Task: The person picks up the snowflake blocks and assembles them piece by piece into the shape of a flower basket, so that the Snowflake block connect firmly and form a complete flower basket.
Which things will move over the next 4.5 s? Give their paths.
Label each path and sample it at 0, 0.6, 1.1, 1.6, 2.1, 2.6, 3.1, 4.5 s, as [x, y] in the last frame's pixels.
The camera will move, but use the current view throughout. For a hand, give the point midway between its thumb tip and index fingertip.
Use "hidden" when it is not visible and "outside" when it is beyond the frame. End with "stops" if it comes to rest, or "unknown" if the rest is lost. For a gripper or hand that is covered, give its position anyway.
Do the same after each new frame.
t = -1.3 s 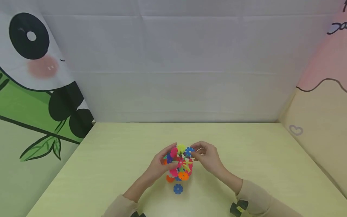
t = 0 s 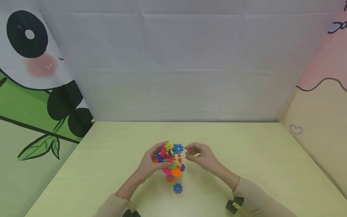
multicolored snowflake block basket: [169, 160] [153, 150] [162, 153] [176, 155] [180, 156] [179, 156] [179, 156] [159, 157]
blue snowflake block: [178, 149] [161, 138] [171, 142] [183, 142] [184, 143] [183, 143] [184, 143] [154, 145]
blue snowflake block: [178, 188] [178, 188] [183, 164] [191, 149] [191, 149] [191, 148] [189, 148] [163, 144]
left hand: [165, 151] [147, 142] [156, 146] [170, 147] [173, 151] [173, 151] [173, 151] [149, 148]
right hand: [179, 155] [173, 188] [178, 163] [187, 148] [187, 148] [186, 147] [186, 146] [176, 168]

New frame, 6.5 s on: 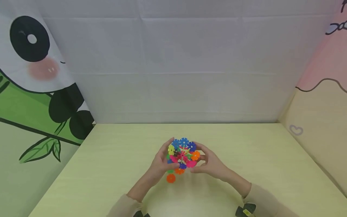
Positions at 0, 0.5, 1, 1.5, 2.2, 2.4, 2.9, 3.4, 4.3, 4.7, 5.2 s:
multicolored snowflake block basket: [183, 156] [188, 157] [196, 155] [211, 151] [222, 154] stops
blue snowflake block: [177, 143] [181, 146] [188, 145] [203, 141] [214, 144] stops
blue snowflake block: [184, 142] [188, 144] [195, 143] [209, 138] [220, 142] stops
dark blue snowflake block: [192, 146] [196, 146] [202, 144] [216, 140] [227, 144] stops
orange snowflake block: [171, 178] [171, 178] [171, 178] [171, 178] [171, 178] [171, 178] [171, 178] [171, 178] [172, 179] [168, 178] [158, 172]
left hand: [172, 149] [178, 151] [185, 149] [200, 145] [211, 148] [211, 148] [189, 148] [168, 167] [166, 179] [163, 177] [152, 171]
right hand: [186, 154] [190, 154] [198, 150] [213, 146] [224, 149] [224, 149] [226, 141] [206, 153] [183, 161] [168, 158] [162, 163]

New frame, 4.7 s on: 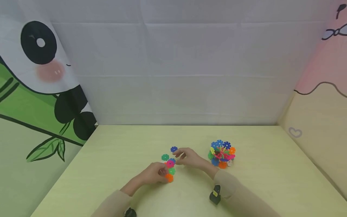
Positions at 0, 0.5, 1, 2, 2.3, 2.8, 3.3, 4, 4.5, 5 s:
orange snowflake block: [169, 178] [160, 171] [167, 164] [181, 158] [180, 161] [164, 166] [166, 167] [172, 168] [172, 170] [166, 170]
pink snowflake block: [170, 164] [170, 164] [177, 162] [185, 157] [184, 158] [166, 160] [168, 160] [175, 161] [175, 164] [167, 163]
blue snowflake block: [172, 161] [172, 161] [172, 161] [172, 161] [172, 161] [172, 161] [173, 162] [180, 156] [179, 158] [168, 157]
left hand: [164, 177] [154, 170] [161, 163] [175, 158] [174, 160] [158, 163] [161, 165] [167, 165] [167, 167] [161, 169]
right hand: [170, 158] [164, 164] [172, 160] [182, 157] [180, 157] [169, 158] [169, 161] [175, 154] [173, 156] [174, 147]

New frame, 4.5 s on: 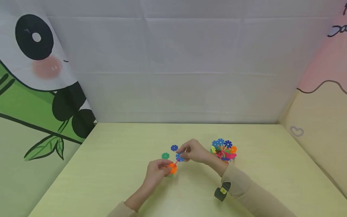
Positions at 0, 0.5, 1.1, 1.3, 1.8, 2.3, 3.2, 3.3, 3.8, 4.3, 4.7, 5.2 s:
orange snowflake block: [172, 169] [167, 169] [166, 170] [167, 171] [174, 171] [174, 172] [175, 172] [177, 172] [173, 168] [177, 173] [176, 174] [173, 176]
pink snowflake block: [176, 163] [167, 162] [167, 163] [168, 164] [175, 164] [176, 164] [178, 165] [178, 165] [177, 161] [179, 166] [178, 167] [175, 168]
blue snowflake block: [180, 157] [168, 156] [167, 157] [169, 157] [177, 157] [177, 157] [179, 159] [180, 158] [180, 155] [181, 158] [180, 160] [177, 160]
white snowflake block: [180, 151] [180, 151] [179, 152] [182, 151] [184, 147] [185, 152] [185, 155] [186, 155] [187, 153] [187, 155] [186, 156] [183, 157]
left hand: [168, 166] [161, 168] [160, 170] [162, 169] [169, 169] [169, 169] [170, 169] [171, 168] [171, 156] [175, 155] [175, 156] [171, 156]
right hand: [174, 156] [175, 146] [174, 152] [176, 151] [179, 146] [180, 149] [181, 154] [181, 154] [182, 152] [182, 154] [182, 155] [178, 155]

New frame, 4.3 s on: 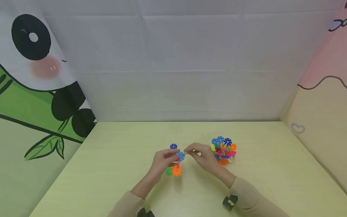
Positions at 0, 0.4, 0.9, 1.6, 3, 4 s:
orange snowflake block: [177, 171] [176, 173] [172, 174] [156, 169] [169, 176] [152, 168]
pink snowflake block: [178, 164] [177, 165] [174, 166] [157, 162] [171, 169] [153, 160]
blue snowflake block: [181, 156] [180, 158] [176, 159] [160, 155] [174, 162] [154, 153]
white snowflake block: [185, 153] [184, 154] [181, 155] hidden [180, 159] [159, 148]
dark blue snowflake block: [173, 146] [173, 146] [173, 146] [173, 146] [186, 155] [163, 144]
left hand: [174, 153] [174, 154] [171, 154] [155, 151] [170, 158] [149, 150]
right hand: [181, 152] [181, 154] [177, 153] [168, 145] [181, 153] [165, 168]

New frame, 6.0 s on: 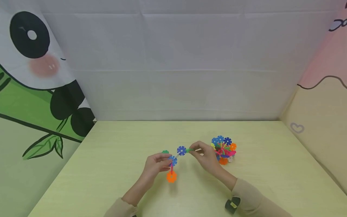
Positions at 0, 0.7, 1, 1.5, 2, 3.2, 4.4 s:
orange snowflake block: [171, 177] [168, 180] [170, 182] [164, 179] [146, 177] [165, 182] [167, 180]
pink snowflake block: [172, 169] [168, 172] [170, 174] [164, 172] [145, 170] [165, 174] [166, 172]
blue snowflake block: [173, 161] [169, 164] [171, 165] [164, 163] [143, 162] [165, 166] [165, 165]
white snowflake block: [177, 156] [174, 158] [175, 159] [167, 157] [147, 156] [168, 160] [168, 158]
dark blue snowflake block: [182, 151] [179, 153] [179, 154] [172, 151] [152, 150] [173, 155] [172, 153]
light green snowflake block: [190, 151] [187, 153] [187, 153] [179, 151] [159, 149] [181, 155] [178, 152]
orange snowflake block: [166, 163] [166, 163] [166, 163] [166, 163] [165, 163] [189, 153] [185, 150]
left hand: [167, 158] [172, 150] [173, 151] [164, 149] [145, 148] [167, 152] [165, 150]
right hand: [185, 150] [182, 152] [182, 154] [175, 151] [161, 163] [184, 151] [179, 148]

